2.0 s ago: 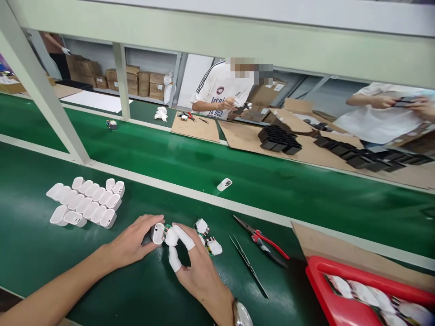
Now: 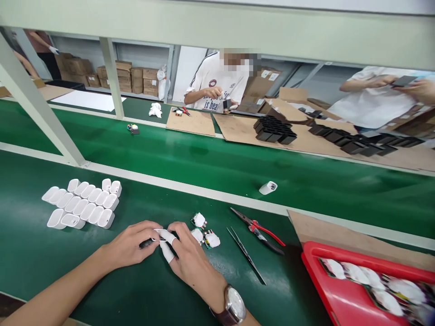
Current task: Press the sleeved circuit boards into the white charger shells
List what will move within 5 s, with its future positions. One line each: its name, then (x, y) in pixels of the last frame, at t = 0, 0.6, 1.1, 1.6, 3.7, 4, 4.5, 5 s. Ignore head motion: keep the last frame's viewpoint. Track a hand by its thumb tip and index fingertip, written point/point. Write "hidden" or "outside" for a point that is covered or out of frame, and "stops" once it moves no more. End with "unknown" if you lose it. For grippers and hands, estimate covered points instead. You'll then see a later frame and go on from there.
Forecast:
white charger shell: (156, 236) (163, 237) (164, 233) (164, 235) (153, 165) stops
metal tweezers: (246, 255) (237, 241) (176, 235) hidden (225, 234) stops
white charger shell: (116, 188) (116, 188) (116, 188) (116, 188) (142, 210) (148, 226) (160, 231) (160, 232)
white-sleeved circuit board: (197, 236) (197, 236) hidden hidden hidden (170, 236) stops
left hand: (155, 242)/(160, 243) (158, 241)/(162, 246) (159, 239)/(158, 222) (159, 239)/(164, 230) (148, 201)/(148, 198) (159, 233)/(163, 214) (159, 238)/(162, 208) (157, 239)/(164, 212)
right hand: (168, 244)/(160, 238) (248, 254)/(238, 244) (195, 248)/(186, 253) (192, 247)/(184, 253) (173, 242)/(166, 236) (178, 240)/(168, 223) (177, 243)/(170, 228) (177, 243)/(167, 230)

